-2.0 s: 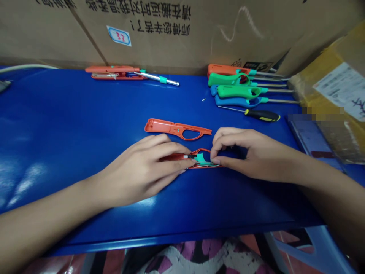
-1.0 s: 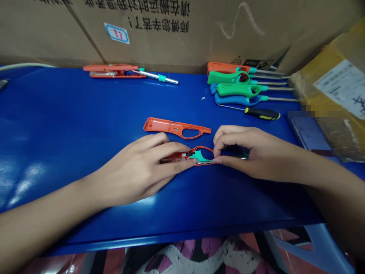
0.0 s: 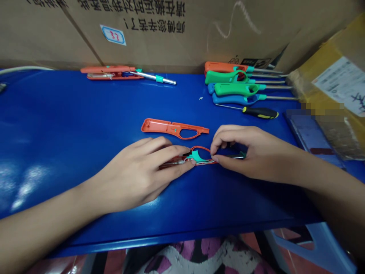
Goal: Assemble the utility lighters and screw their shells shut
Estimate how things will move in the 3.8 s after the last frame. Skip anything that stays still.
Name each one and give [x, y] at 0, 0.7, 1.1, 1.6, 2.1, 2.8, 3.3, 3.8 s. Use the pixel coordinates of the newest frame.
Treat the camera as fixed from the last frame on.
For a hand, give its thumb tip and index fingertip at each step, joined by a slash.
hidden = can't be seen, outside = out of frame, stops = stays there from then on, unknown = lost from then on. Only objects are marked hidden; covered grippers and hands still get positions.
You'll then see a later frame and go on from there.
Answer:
orange lighter body with green trigger and metal nozzle: [192, 158] [193, 158] [191, 159] [192, 159] [193, 159] [185, 165] stops
orange lighter shell cover: [175, 129] [175, 129] [175, 129] [175, 129] [175, 129] [173, 130] [177, 141] [184, 147]
left hand: [175, 172]/[194, 165] [177, 171]/[196, 164] [177, 172]/[196, 164] [177, 172]/[196, 165] [178, 174]/[196, 165] [161, 137]/[160, 125] [159, 143]/[174, 131] [169, 164]/[177, 144]
right hand: [217, 158]/[214, 158] [210, 163]/[211, 163] [209, 160]/[209, 162] [211, 159]/[210, 163] [214, 159]/[210, 163] [208, 135]/[207, 128] [207, 141]/[201, 132] [217, 150]/[207, 135]

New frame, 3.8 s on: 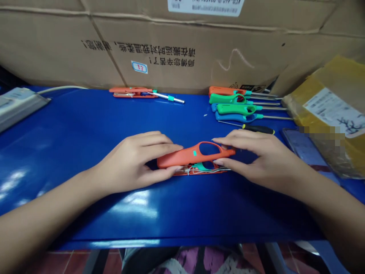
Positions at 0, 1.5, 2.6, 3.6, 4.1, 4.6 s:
orange lighter body with green trigger and metal nozzle: [195, 170] [193, 170] [193, 170] [193, 162] [195, 159] [196, 173]
orange lighter shell cover: [191, 155] [191, 166] [190, 166] [192, 159] [193, 159] [194, 169]
left hand: [178, 169]/[185, 152] [177, 175]/[186, 165] [174, 174]/[184, 164] [180, 170]/[184, 162] [189, 161]/[184, 173] [190, 179]/[199, 167]
right hand: [218, 160]/[210, 146] [213, 171]/[201, 161] [212, 170]/[200, 161] [217, 162]/[209, 156] [208, 171]/[201, 151] [203, 179]/[202, 169]

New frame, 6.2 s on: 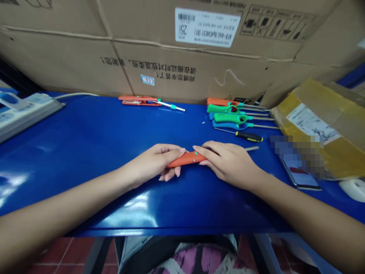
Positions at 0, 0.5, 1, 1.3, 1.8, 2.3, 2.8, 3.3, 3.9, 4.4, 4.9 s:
orange lighter body with green trigger and metal nozzle: [191, 159] [193, 148] [191, 139] [188, 152] [188, 159] [192, 164] stops
orange lighter shell cover: [189, 158] [192, 146] [189, 138] [186, 151] [187, 159] [191, 165] stops
black and yellow screwdriver: [242, 135] [242, 135] [242, 135] [242, 135] [242, 135] [242, 135] [242, 135] [242, 135] [241, 136] [218, 148] [222, 150]
small silver screw: hidden hidden hidden hidden hidden [202, 124] [197, 132] [197, 128] [187, 126] [165, 134] [177, 135]
left hand: [188, 150]/[185, 165] [185, 140]/[178, 155] [185, 115]/[186, 117] [195, 105]/[195, 102] unknown
right hand: [201, 162]/[196, 151] [206, 155]/[198, 139] [218, 142]/[210, 140] [212, 150]/[208, 148] [215, 157]/[214, 158] [220, 164]/[215, 155] [222, 144]/[219, 138] [223, 142]/[220, 140] [242, 136]/[239, 136] [217, 149]/[213, 148] [215, 152]/[214, 150]

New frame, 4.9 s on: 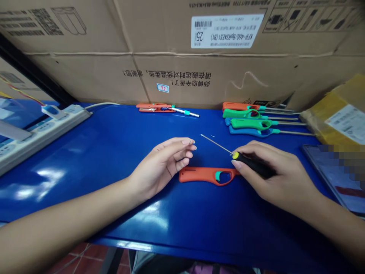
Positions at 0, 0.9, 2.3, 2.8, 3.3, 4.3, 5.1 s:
orange lighter body with green trigger and metal nozzle: [208, 175] [208, 175] [208, 175] [216, 179] [221, 178] stops
orange lighter shell cover: [206, 176] [206, 176] [206, 176] [214, 180] [219, 179] stops
black and yellow screwdriver: [244, 160] [238, 160] [242, 159] [239, 139] [238, 127] [207, 148] [211, 148]
small silver screw: [193, 142] [195, 146] [192, 138] [189, 152] [183, 177] stops
left hand: [189, 142]/[193, 142] [191, 147]/[192, 142] [199, 146]/[201, 140] [193, 184]/[200, 178] [200, 186]/[204, 174] stops
right hand: [236, 163]/[235, 160] [232, 168]/[227, 164] [232, 165]/[225, 164] unknown

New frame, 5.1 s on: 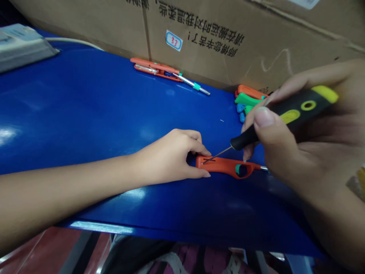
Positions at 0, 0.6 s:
right hand: [258, 113]/[275, 113] [237, 123]/[257, 103]

